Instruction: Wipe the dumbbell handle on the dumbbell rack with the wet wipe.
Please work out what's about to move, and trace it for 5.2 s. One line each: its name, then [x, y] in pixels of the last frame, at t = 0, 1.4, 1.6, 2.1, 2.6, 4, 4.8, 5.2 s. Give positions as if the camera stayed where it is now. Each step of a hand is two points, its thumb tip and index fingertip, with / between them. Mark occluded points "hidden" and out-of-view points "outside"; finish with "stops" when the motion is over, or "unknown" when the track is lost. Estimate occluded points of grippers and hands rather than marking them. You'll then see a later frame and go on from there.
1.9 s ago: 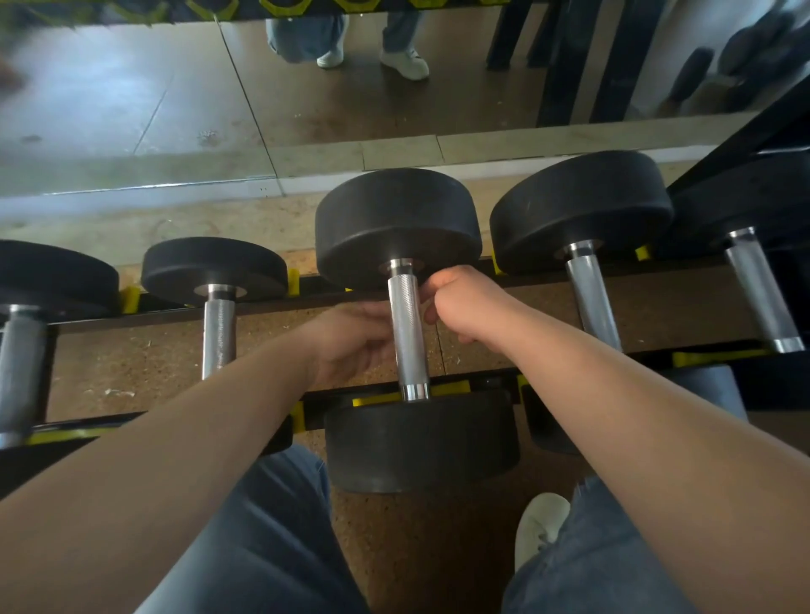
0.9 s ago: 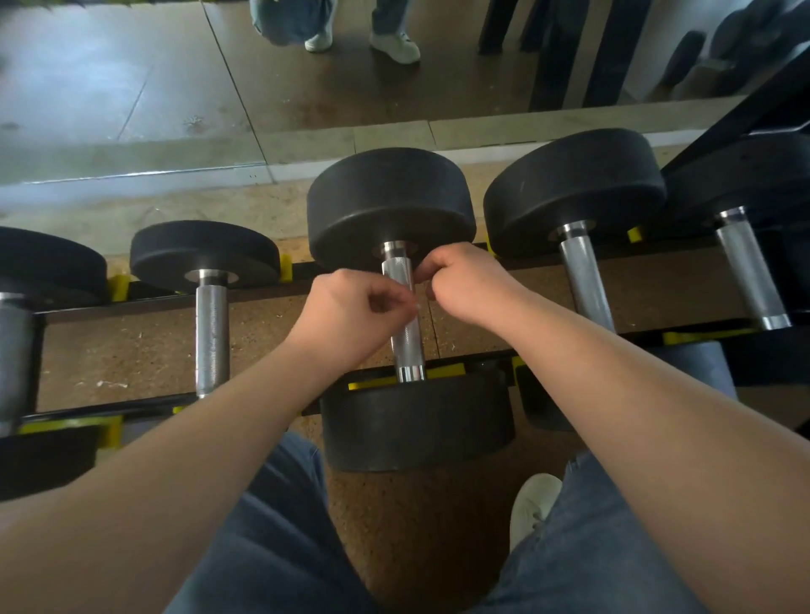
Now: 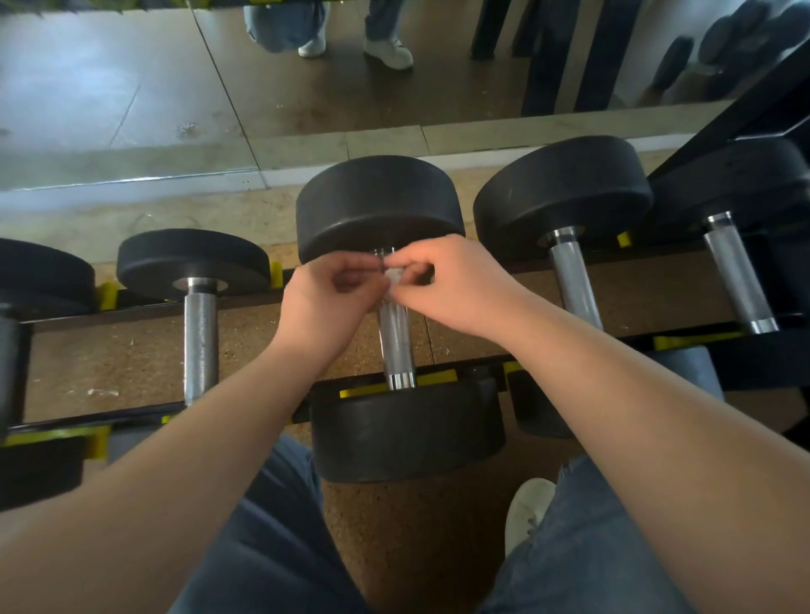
small white wet wipe: [394, 275] [410, 336] [397, 349] [255, 322] hidden [194, 394] [207, 357] [210, 315]
left hand: [385, 278]/[381, 262] [388, 325]/[385, 299] [386, 319]/[384, 298] [214, 298]/[228, 294] [176, 343]/[182, 307] [151, 367]/[185, 314] [170, 331]/[178, 310] [171, 335]/[175, 309]
right hand: [392, 285]/[378, 258] [401, 328]/[397, 318] [389, 344]/[389, 332] [243, 309]/[241, 300] [182, 360]/[183, 357] [194, 385]/[200, 391] [213, 368]/[214, 363] [208, 317]/[204, 323]

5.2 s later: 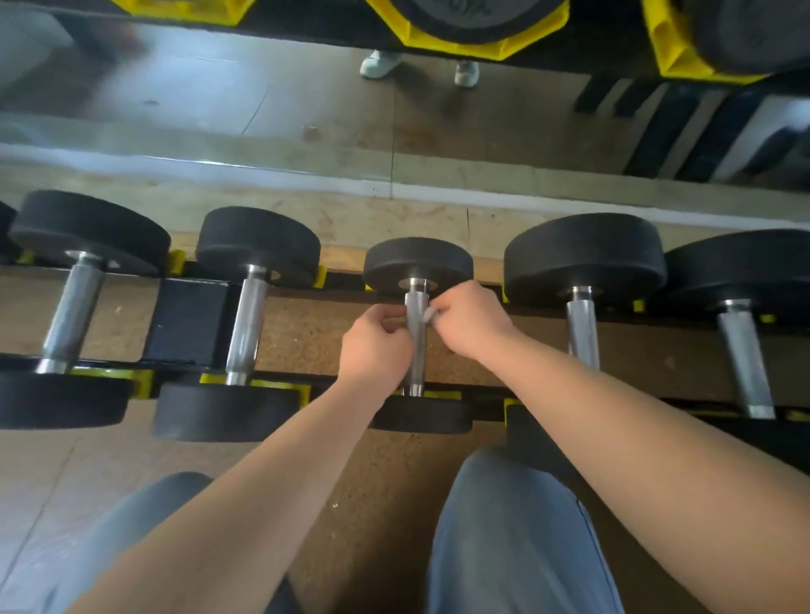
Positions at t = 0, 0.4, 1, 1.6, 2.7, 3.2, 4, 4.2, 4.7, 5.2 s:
small white wet wipe: [430, 313] [431, 304] [409, 319] [407, 300] [405, 321] hidden hidden hidden hidden [394, 384]
left hand: [404, 323]/[404, 302] [396, 340]/[405, 314] [394, 316]/[400, 313] [407, 308]/[409, 302] [404, 318]/[407, 315] [397, 334]/[404, 327] [406, 332]/[418, 329] [404, 353]/[421, 342] [402, 371]/[415, 372] [391, 386]/[405, 383]
right hand: [432, 314]/[421, 318] [431, 301]/[425, 293] [420, 317]/[416, 310] [412, 298]/[412, 290] [439, 307]/[432, 287] [421, 311]/[433, 301] [419, 311]/[427, 309] [421, 311]/[427, 309] [422, 311]/[428, 309] [433, 318]/[432, 311]

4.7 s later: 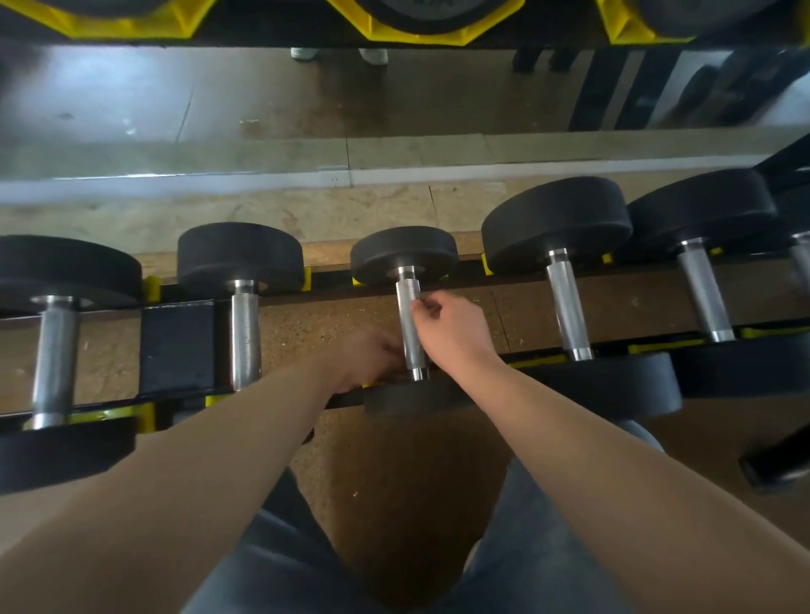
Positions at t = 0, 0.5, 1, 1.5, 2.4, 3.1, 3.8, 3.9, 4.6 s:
small white wet wipe: hidden [401, 370] [424, 307] [395, 296] [452, 324] [478, 339] [442, 337] [437, 337] [397, 336]
left hand: [405, 357]/[417, 355] [398, 373]/[410, 367] [395, 328]/[394, 324] [396, 350]/[412, 342] [392, 349]/[405, 337] [390, 356]/[412, 344] [389, 359]/[408, 348] [392, 357]/[410, 347] [387, 340]/[396, 332]
right hand: [416, 297]/[420, 294] [428, 302]/[424, 295] [423, 308]/[423, 291] [404, 294]/[400, 296] [426, 304]/[412, 295] [435, 330]/[422, 324] [410, 299]/[415, 297] [410, 347]/[418, 346] [398, 331]/[394, 331]

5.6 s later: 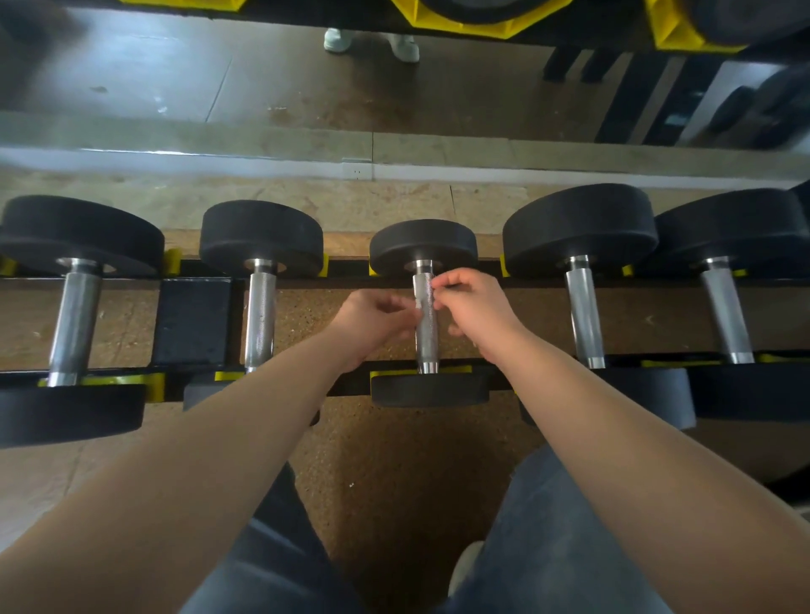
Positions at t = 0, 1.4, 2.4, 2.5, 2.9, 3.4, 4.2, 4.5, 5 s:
small white wet wipe: [421, 304] [272, 294] [256, 290] [245, 302] [250, 298] [256, 293] [275, 293] [296, 309] [328, 334]
left hand: [420, 314]/[418, 312] [272, 294]/[267, 289] [251, 292]/[252, 295] [240, 296]/[249, 295] [226, 315]/[245, 295] stops
right hand: [437, 292]/[429, 280] [269, 293]/[274, 291] [256, 287]/[257, 278] [243, 297]/[248, 288] [254, 329]/[253, 327] [254, 289]/[253, 282] [277, 290]/[276, 290] [274, 345]/[273, 346] [287, 316]/[275, 310]

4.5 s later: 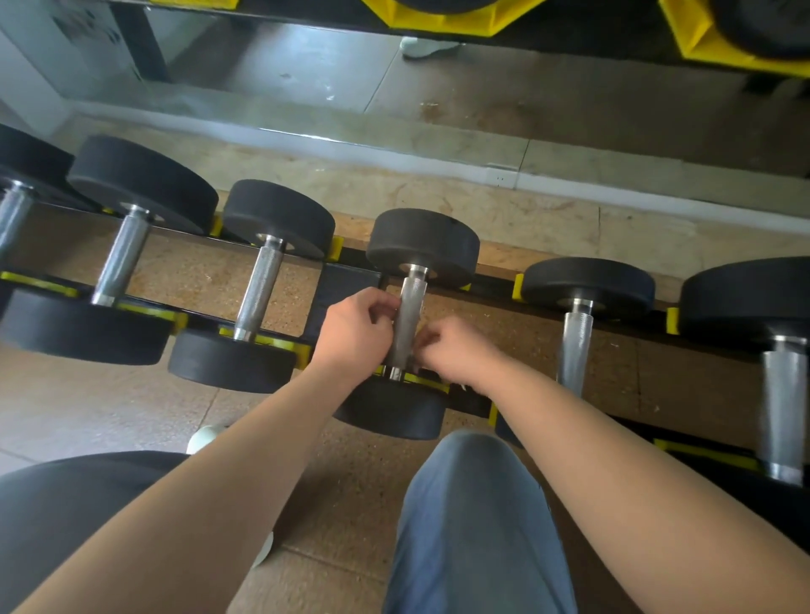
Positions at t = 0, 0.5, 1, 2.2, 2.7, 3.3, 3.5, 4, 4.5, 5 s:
small white wet wipe: [439, 320] [464, 351] [454, 335] [422, 324] [397, 299] [419, 306] [415, 309] [404, 318] [393, 326] [406, 289]
left hand: [378, 311]/[397, 297] [380, 310]/[397, 296] [376, 310]/[394, 298] [383, 313]/[396, 302] [369, 321]/[395, 307] [373, 317]/[396, 300] [374, 324]/[396, 301] [382, 325]/[397, 304] [392, 326]/[391, 321] [401, 283]/[403, 281]
right hand: [412, 350]/[410, 350] [428, 324]/[418, 315] [427, 303]/[415, 291] [416, 327]/[416, 317] [403, 295]/[397, 291] [417, 312]/[415, 312] [407, 345]/[406, 345] [388, 338]/[381, 330] [395, 326]/[393, 319] [418, 293]/[416, 277]

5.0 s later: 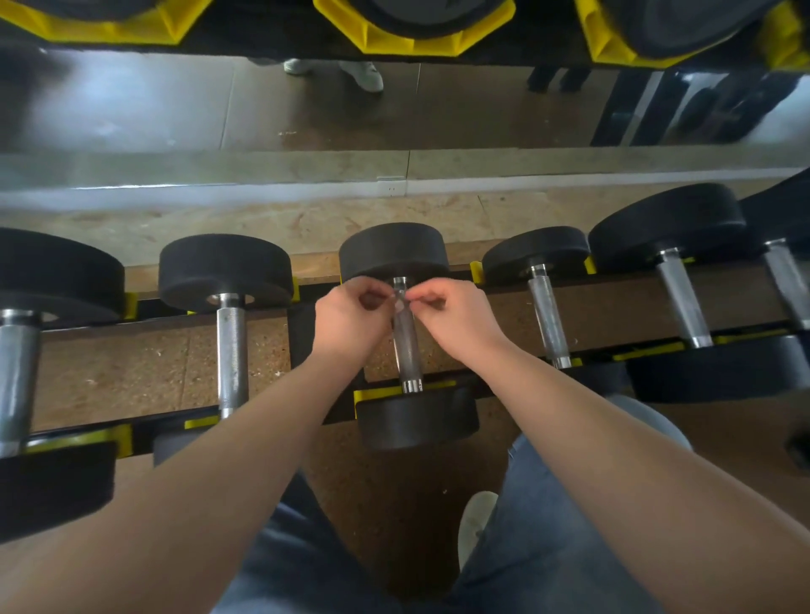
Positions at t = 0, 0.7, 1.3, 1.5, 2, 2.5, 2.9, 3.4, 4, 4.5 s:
small white wet wipe: [400, 301] [404, 342] [408, 378] [406, 346] [403, 334] [405, 360] [406, 343] [402, 353] [397, 365] hidden
left hand: [392, 297]/[397, 294] [398, 366]/[394, 365] [409, 375]/[407, 375] [407, 342]/[400, 342] [408, 333]/[397, 333] [406, 359]/[403, 360] [408, 344]/[405, 345] [414, 350]/[414, 351] [398, 373]/[394, 372] [392, 364]/[396, 366]
right hand: [413, 301]/[403, 288] [420, 307]/[407, 292] [418, 308]/[412, 300] [416, 308]/[411, 300] [416, 308]/[411, 301] [416, 307]/[411, 303] [417, 311]/[412, 306] stops

